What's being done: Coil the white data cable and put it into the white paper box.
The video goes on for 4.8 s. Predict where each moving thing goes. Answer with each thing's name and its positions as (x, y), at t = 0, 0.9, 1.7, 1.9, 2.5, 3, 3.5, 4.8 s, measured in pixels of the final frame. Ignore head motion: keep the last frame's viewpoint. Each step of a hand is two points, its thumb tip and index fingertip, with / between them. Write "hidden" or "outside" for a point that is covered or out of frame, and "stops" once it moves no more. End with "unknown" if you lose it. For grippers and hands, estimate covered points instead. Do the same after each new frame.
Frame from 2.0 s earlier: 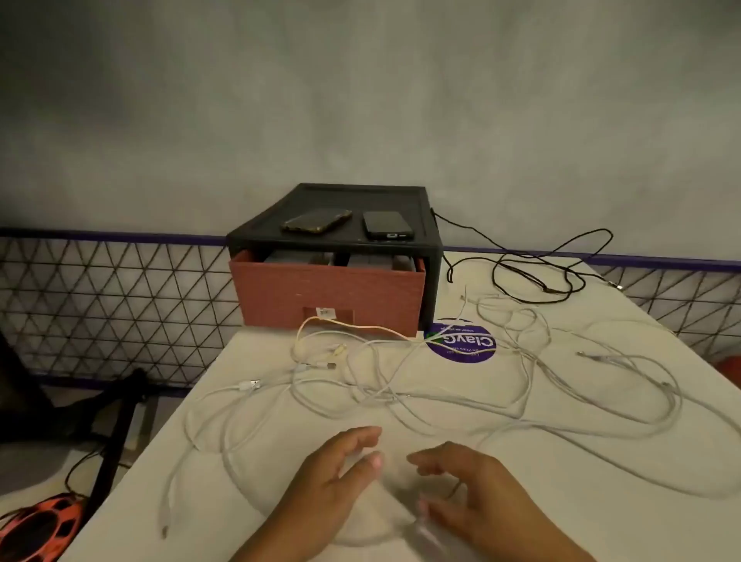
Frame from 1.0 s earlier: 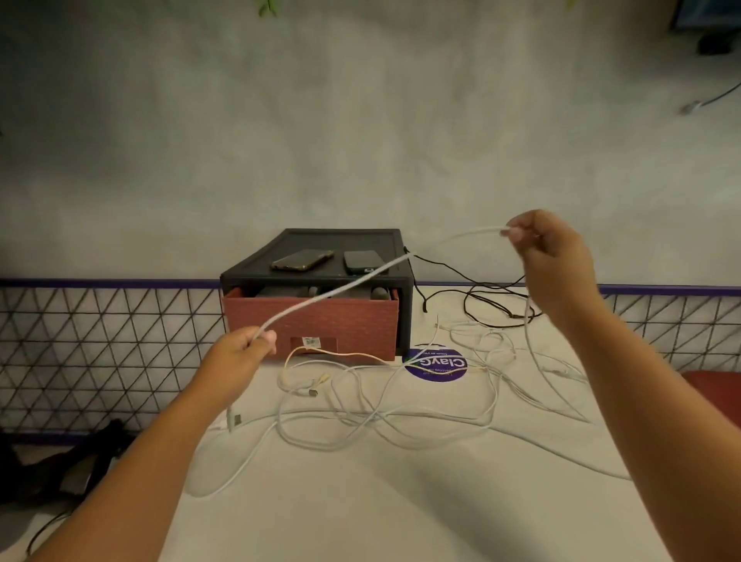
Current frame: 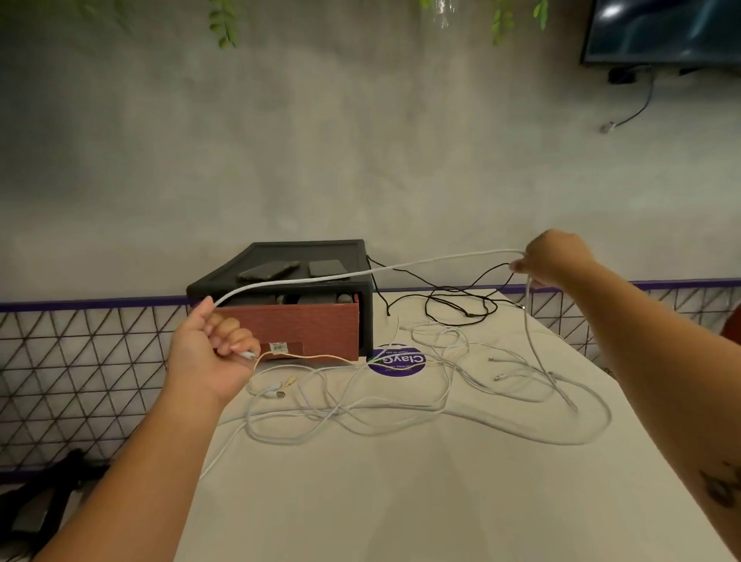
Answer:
white data cable: (463, 255) (370, 295) (378, 250) (366, 258) (339, 311) (354, 299) (360, 302) (364, 287)
left hand: (213, 298)/(206, 330) (207, 297)/(225, 289) (326, 249)/(350, 246) (317, 255)/(337, 246) (313, 273)/(333, 268) (353, 294)/(359, 306) (360, 291)/(367, 293) (342, 284)/(355, 278)
right hand: (511, 265)/(535, 274) (456, 364)/(422, 360) (376, 289)/(391, 263) (384, 294)/(378, 288) (347, 334)/(347, 342) (364, 293)/(361, 291) (370, 272)/(365, 287) (383, 269)/(373, 278)

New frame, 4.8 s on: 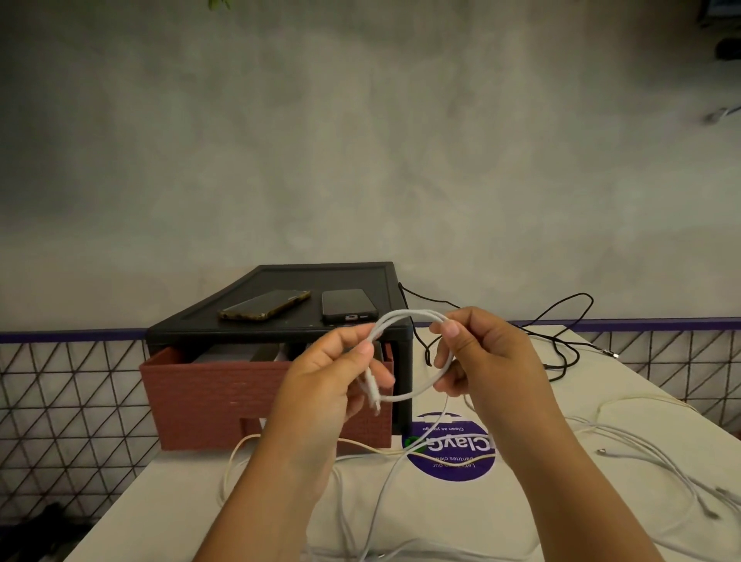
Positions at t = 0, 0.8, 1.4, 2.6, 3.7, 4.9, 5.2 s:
white data cable: (409, 351) (320, 319) (310, 345) (388, 364) (356, 373) (376, 367) (373, 363)
left hand: (369, 342)/(392, 332) (256, 315)/(276, 306) (258, 316)/(292, 280) (343, 314)/(363, 350) (366, 341)/(378, 310) (341, 310)/(354, 354) (320, 311)/(347, 351)
right hand: (441, 315)/(424, 332) (475, 339)/(469, 341) (398, 472)/(392, 466) (438, 319)/(432, 330) (366, 456)/(350, 435) (439, 325)/(438, 335) (437, 322)/(432, 330)

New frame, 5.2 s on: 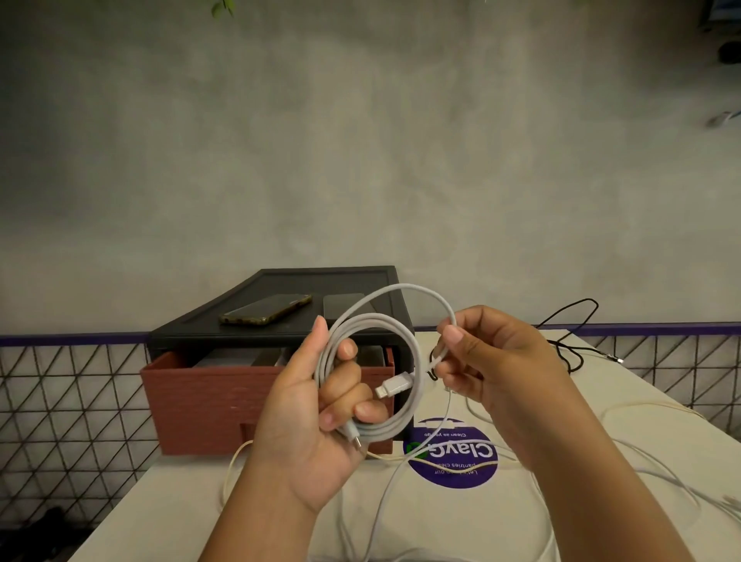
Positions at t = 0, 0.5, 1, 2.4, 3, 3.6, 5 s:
white data cable: (373, 369) (371, 362) (367, 361) (407, 338) (394, 386) (335, 367) outside
left hand: (320, 315)/(346, 356) (323, 318)/(344, 355) (325, 320)/(344, 352) (365, 341)/(398, 364) (367, 359)/(392, 365) (283, 321)/(310, 351) outside/(462, 514)
right hand: (438, 327)/(433, 335) (408, 371)/(380, 339) (377, 391)/(370, 364) (418, 332)/(427, 284) (398, 384)/(399, 360) (377, 374)/(372, 373) outside

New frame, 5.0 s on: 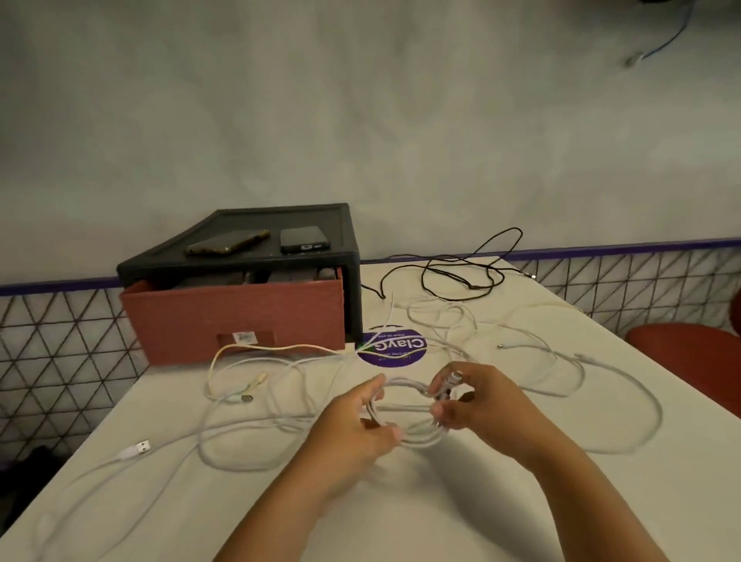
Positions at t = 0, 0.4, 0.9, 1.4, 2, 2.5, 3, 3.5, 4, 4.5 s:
white data cable: (409, 411) (453, 490) (446, 483) stops
red plastic drawer: (237, 321) (237, 321) (237, 321) (237, 321) (244, 317) (239, 335) (210, 394) (199, 435) stops
white paper box: hidden hidden hidden hidden hidden (193, 289) (193, 289) (193, 289) (193, 289) (196, 335)
left hand: (401, 430)/(389, 368) (446, 522)/(445, 494) (411, 489)/(394, 429) (264, 324)/(269, 323) (245, 298)/(251, 328) (226, 302)/(248, 335) (184, 356)/(228, 376) (194, 408)/(234, 458) (220, 298)/(215, 311) (180, 332)/(171, 333)
right hand: (429, 413)/(430, 402) (485, 471)/(471, 465) (522, 441)/(478, 416) (363, 305)/(358, 285) (335, 255)/(340, 238) (341, 255)/(342, 242) (342, 255)/(343, 242) (332, 265)/(344, 246) (316, 297)/(322, 302) (316, 309)/(323, 296)

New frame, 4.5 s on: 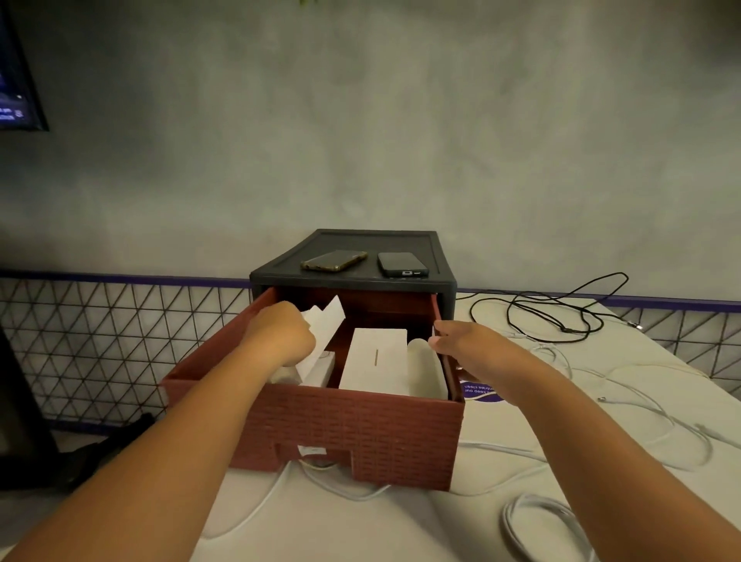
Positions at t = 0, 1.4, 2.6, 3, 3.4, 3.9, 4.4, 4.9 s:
red plastic drawer: (318, 426) (318, 426) (338, 396) (332, 352) (345, 336) stops
white paper box: (308, 341) (422, 408) (300, 411) (316, 436) (334, 456) (368, 479) (370, 480) (369, 474)
left hand: (304, 338)/(297, 337) (362, 407)/(335, 341) (242, 428)/(248, 388) (282, 447)/(267, 415) (287, 446)/(274, 429) (316, 486)/(295, 428) (338, 507)/(293, 412) (333, 497)/(285, 406)
right hand: (424, 334)/(426, 322) (465, 422)/(464, 365) (409, 381)/(448, 382) (412, 340)/(443, 337) (411, 320)/(437, 314) (431, 316)/(449, 310) (588, 473)/(580, 481) (586, 550)/(569, 537)

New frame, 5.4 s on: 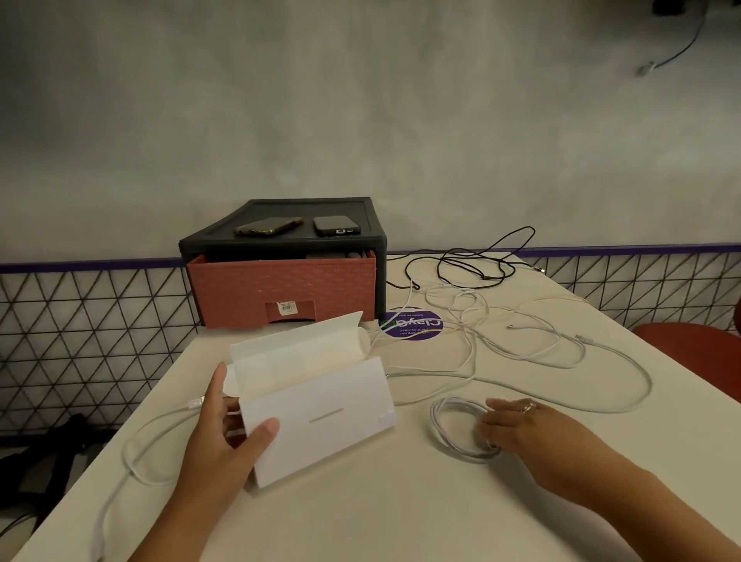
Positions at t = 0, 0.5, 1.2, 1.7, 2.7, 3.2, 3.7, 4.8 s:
white data cable: (465, 429) (471, 414) (370, 352) (352, 383) hidden hidden hidden hidden
white paper box: (315, 407) (314, 406) (330, 415) (326, 416) (329, 415) (320, 339) (283, 300) (282, 318)
left hand: (275, 420)/(226, 359) (278, 416)/(226, 358) (294, 429)/(242, 355) (290, 443)/(239, 359) (287, 440)/(238, 364) (270, 408)/(224, 353) (275, 431)/(286, 418) (281, 440)/(289, 430)
right hand: (510, 464)/(471, 451) (497, 435)/(478, 441) (396, 342)/(346, 326) (353, 368)/(349, 376) (361, 402)/(332, 384) (345, 332)/(326, 310) (307, 296)/(291, 283) (299, 305)/(293, 301)

